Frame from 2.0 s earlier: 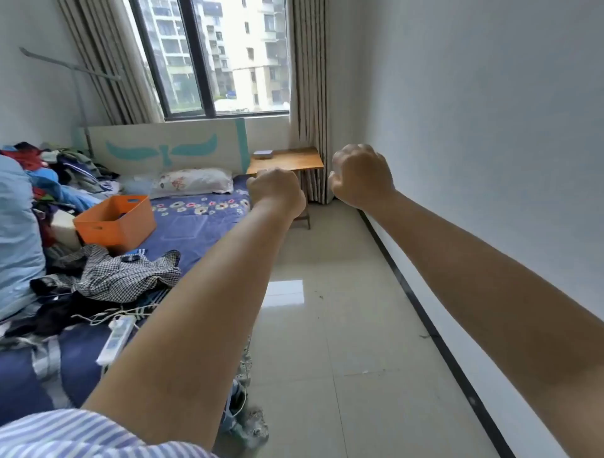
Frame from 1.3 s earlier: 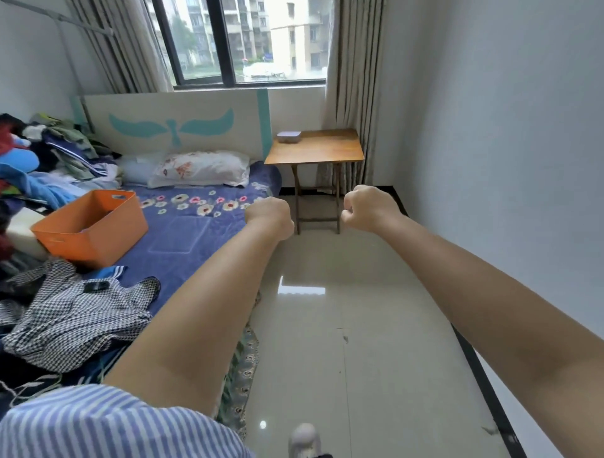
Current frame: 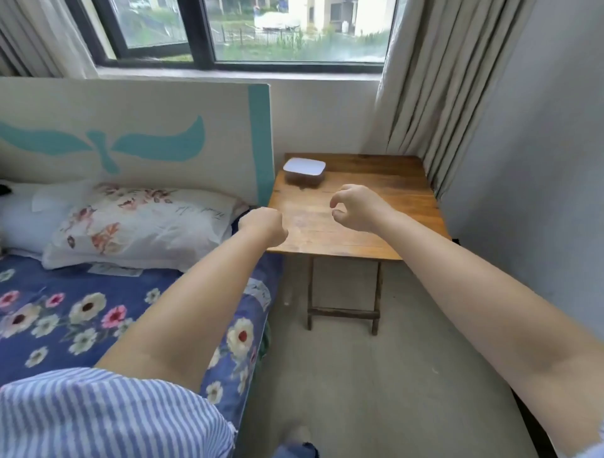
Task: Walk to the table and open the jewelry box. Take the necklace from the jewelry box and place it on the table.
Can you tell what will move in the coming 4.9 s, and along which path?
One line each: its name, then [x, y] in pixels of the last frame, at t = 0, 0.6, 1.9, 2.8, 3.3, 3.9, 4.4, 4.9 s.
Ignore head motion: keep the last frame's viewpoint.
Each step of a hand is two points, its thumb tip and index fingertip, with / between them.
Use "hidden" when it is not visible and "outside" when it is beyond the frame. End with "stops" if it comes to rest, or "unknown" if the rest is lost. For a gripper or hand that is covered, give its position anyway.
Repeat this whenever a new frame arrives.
clear jewelry box with white lid: [304, 172] [304, 172] [310, 190] [318, 228] [317, 223] [320, 235] stops
left hand: [278, 226]/[272, 228] [290, 171]/[285, 177] [290, 190]/[290, 192] [292, 229]/[293, 227] [297, 194]/[296, 198] [291, 230]/[294, 232] [295, 234]/[300, 239] [294, 233]/[297, 238]
right hand: [332, 208]/[331, 205] [328, 154]/[326, 160] [322, 191]/[322, 187] [333, 231]/[339, 224] [335, 197]/[342, 200] [333, 221]/[332, 221] [317, 238]/[316, 242] [321, 237]/[318, 242]

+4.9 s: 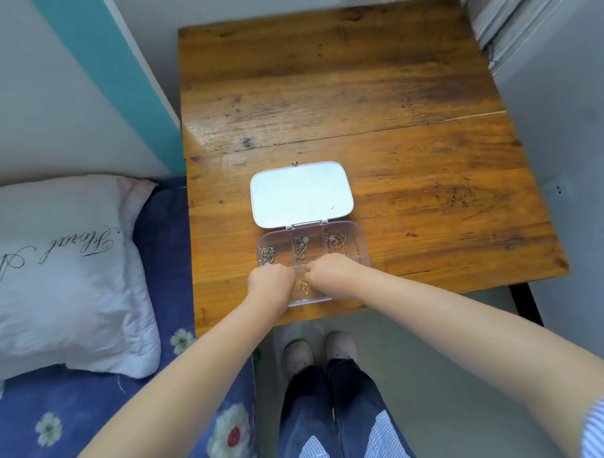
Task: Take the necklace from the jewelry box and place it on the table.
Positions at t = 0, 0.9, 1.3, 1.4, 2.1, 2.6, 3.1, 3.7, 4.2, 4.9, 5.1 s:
silver necklace with crystal pendant: hidden [522, 65] [495, 62] [491, 40] [451, 161] [452, 192] [460, 194] stops
gold necklace with red pendant: [304, 284] outside [533, 73] [542, 51] [472, 165] [475, 186] [485, 182] stops
silver necklace with charm pendant: [301, 246] [301, 246] [301, 246] [301, 246] [301, 246] [301, 246] [301, 246] [301, 246] [301, 246] [342, 257] [349, 262]
left hand: [269, 284]/[277, 283] [507, 31]/[507, 29] [499, 24]/[499, 27] outside [459, 201]/[458, 198] [477, 245]/[469, 242] [361, 248]/[341, 237] [259, 271]/[257, 276] [273, 250]/[279, 247] stops
right hand: [323, 275]/[317, 279] outside [560, 41]/[554, 43] [561, 8]/[572, 1] [504, 210]/[508, 208] [513, 238]/[529, 240] [451, 206]/[443, 210] [327, 244]/[324, 245] [318, 243]/[314, 241] [355, 256]/[345, 252] [363, 259]/[355, 258]

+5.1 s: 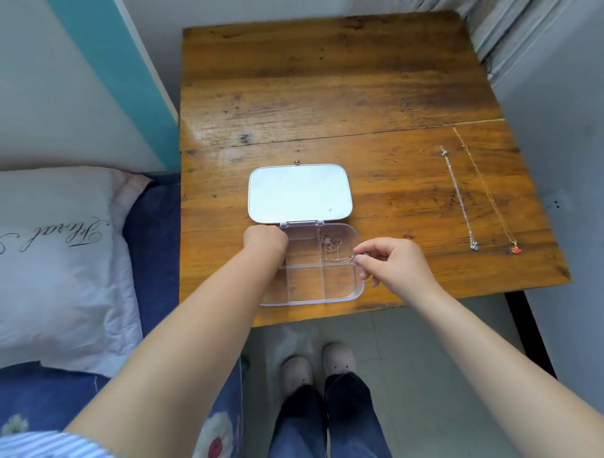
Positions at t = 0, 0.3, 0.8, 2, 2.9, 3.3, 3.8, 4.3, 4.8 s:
silver necklace with round white pendant: hidden hidden [406, 180] [431, 30] [422, 88] stops
silver necklace with charm pendant: [343, 259] [384, 237] [567, 152] [454, 40] [450, 86] stops
rose gold necklace with flower pendant: [330, 246] [330, 246] [330, 246] [330, 246] [330, 246] [330, 246] [330, 246] [328, 239] [430, 173]
left hand: [265, 250]/[272, 243] [262, 232]/[263, 234] [394, 119]/[414, 130] [436, 45]/[434, 49] [424, 127]/[413, 127] [318, 195]/[311, 190] [250, 259]/[248, 250] [248, 266]/[249, 251] [297, 243]/[290, 226]
right hand: [358, 256]/[350, 255] [396, 227]/[391, 223] outside/[585, 112] [478, 47]/[468, 49] [477, 121]/[474, 125] [391, 163]/[387, 166] [330, 237]/[331, 244] [333, 233]/[337, 238] [471, 100]/[464, 104]

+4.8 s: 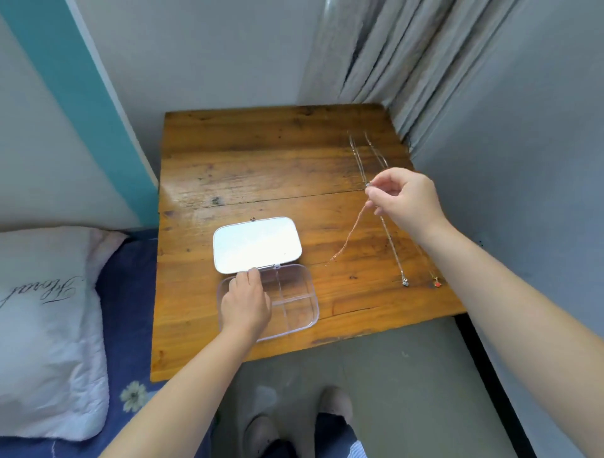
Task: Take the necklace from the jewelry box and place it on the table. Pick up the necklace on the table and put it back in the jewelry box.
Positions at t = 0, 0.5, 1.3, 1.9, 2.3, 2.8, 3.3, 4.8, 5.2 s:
gold necklace with red pendant: [423, 257] [423, 257] [423, 257] [423, 257] [423, 257] [423, 257] [408, 235] [241, 276] [249, 260]
rose gold necklace with flower pendant: [351, 231] [357, 194] [353, 250] [355, 250] [355, 250] [355, 250] [349, 246] [230, 286] [225, 281]
left hand: [260, 288]/[254, 273] [322, 255]/[316, 255] [336, 268]/[323, 248] [345, 275]/[323, 252] [346, 283]/[328, 258] [372, 278]/[348, 275] [360, 289]/[355, 289] [212, 256]/[221, 252] [205, 250]/[216, 250]
right hand: [368, 186]/[366, 187] [371, 197]/[361, 195] [383, 313]/[373, 301] [436, 298]/[449, 282] [435, 300]/[447, 282] [440, 280]/[448, 285] [439, 280]/[430, 281] [247, 244]/[239, 247] [263, 225]/[257, 222]

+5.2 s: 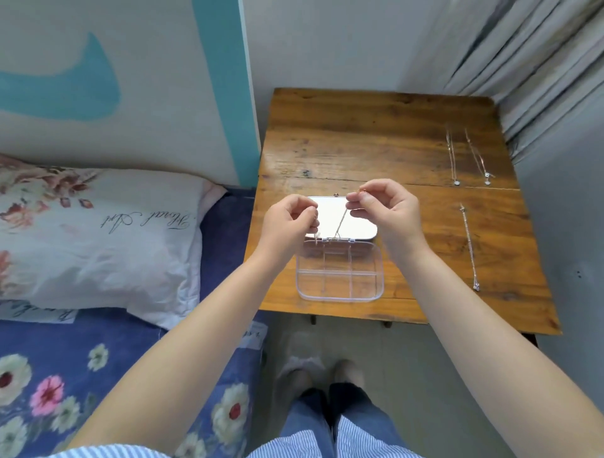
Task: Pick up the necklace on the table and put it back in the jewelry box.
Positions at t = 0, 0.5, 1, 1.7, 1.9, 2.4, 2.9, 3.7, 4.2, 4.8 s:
gold necklace with red pendant: [341, 224] [341, 243] [333, 258] stops
silver necklace with round white pendant: [452, 158] [452, 158] [452, 158] [452, 158] [452, 158] [452, 158] [452, 158] [452, 158] [452, 153] [455, 172]
silver necklace with charm pendant: [478, 159] [478, 159] [478, 159] [478, 159] [478, 159] [478, 159] [478, 159] [478, 159] [478, 158] [504, 155]
rose gold necklace with flower pendant: [316, 238] [319, 240] [314, 250] [310, 260] stops
left hand: [308, 208]/[318, 209] [312, 220]/[320, 219] [311, 248]/[312, 241] [292, 255]/[292, 257] [285, 249]/[285, 252] [302, 248]/[303, 244] [360, 242]/[354, 244] [462, 184]/[454, 180] [447, 185]/[444, 182] [461, 144]/[456, 147]
right hand: [360, 197]/[359, 192] [353, 227]/[352, 224] [347, 263]/[338, 258] [343, 277]/[339, 279] [340, 276]/[338, 279] [346, 279]/[340, 276] [420, 251]/[410, 247] [490, 191]/[485, 178] [490, 183]/[485, 184] [521, 129]/[513, 132]

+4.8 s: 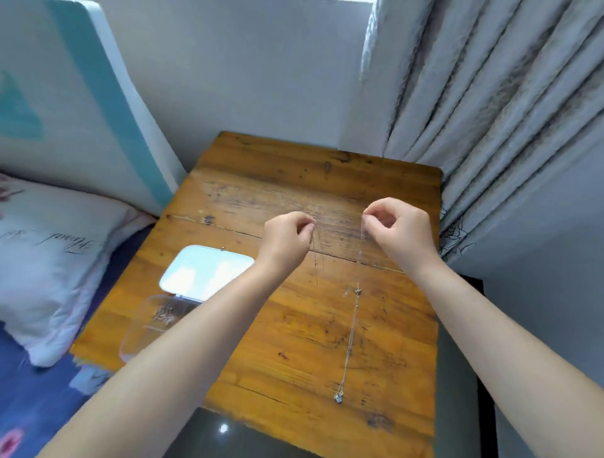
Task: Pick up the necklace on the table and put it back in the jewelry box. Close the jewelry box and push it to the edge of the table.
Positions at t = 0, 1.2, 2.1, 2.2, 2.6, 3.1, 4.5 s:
clear jewelry box with white lid: [172, 304] [172, 304] [172, 304] [172, 304] [172, 304] [172, 304] [179, 319]
silver necklace with round white pendant: [314, 250] [92, 349] [147, 348] [147, 348] [147, 348] [147, 348] hidden
silver necklace with charm pendant: [362, 241] [122, 346] [168, 355] [171, 356] [171, 356] [171, 356] hidden
left hand: [307, 221]/[310, 223] [67, 325]/[90, 319] [179, 353]/[184, 355] [200, 379]/[202, 378] [272, 366]/[276, 339] [232, 415]/[235, 394] [137, 332]/[141, 320]
right hand: [369, 216]/[361, 217] [115, 336]/[105, 336] [260, 384]/[262, 374] [293, 395]/[299, 385] [327, 379]/[331, 364] [257, 297]/[263, 293] [203, 347]/[224, 327]

